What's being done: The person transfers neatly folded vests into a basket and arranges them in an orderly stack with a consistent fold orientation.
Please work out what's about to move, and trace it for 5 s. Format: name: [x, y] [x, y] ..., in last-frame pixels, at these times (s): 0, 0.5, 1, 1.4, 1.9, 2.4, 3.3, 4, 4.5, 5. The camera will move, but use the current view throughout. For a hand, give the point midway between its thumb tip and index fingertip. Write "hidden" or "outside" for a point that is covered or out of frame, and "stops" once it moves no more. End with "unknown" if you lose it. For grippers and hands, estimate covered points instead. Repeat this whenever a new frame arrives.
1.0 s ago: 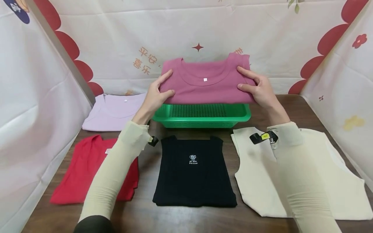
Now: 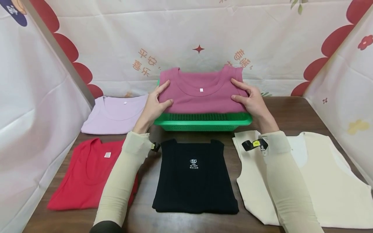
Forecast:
mauve pink folded vest: [202, 93] [203, 94] [202, 96] [202, 97] [201, 99] [202, 100] [201, 102] stops
left hand: [178, 90] [179, 91] [179, 93] [180, 94] [181, 96] [181, 96] [182, 97] stops
right hand: [237, 86] [239, 88] [238, 89] [238, 90] [236, 91] [235, 91] [234, 96] stops

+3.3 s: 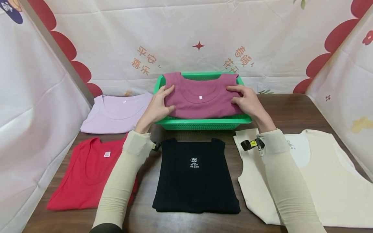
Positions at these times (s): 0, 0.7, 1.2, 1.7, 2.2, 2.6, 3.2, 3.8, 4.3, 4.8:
left hand: [182, 95] [181, 97] [182, 97] [181, 98] [182, 98] [183, 99] [183, 99] [184, 100] stops
right hand: [235, 93] [235, 93] [235, 93] [235, 93] [235, 93] [234, 95] [232, 95] [231, 96] stops

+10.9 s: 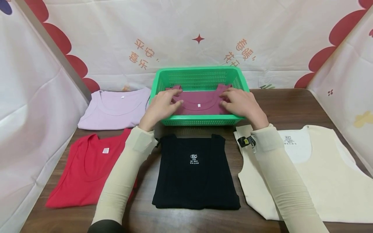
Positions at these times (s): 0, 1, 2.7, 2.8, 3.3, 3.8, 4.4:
cream folded vest: [305, 172] [305, 172] [296, 170] [292, 162] [292, 162] [292, 161] [302, 156]
left hand: [189, 96] [224, 116] [264, 155] [262, 151] [265, 155] [262, 154] [266, 152]
right hand: [226, 99] [268, 87] unknown

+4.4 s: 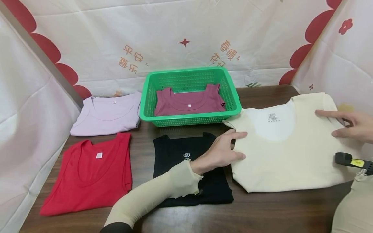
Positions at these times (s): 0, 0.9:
cream folded vest: [285, 146] [293, 131]
left hand: [252, 145] [257, 137]
right hand: [325, 121] [354, 105]

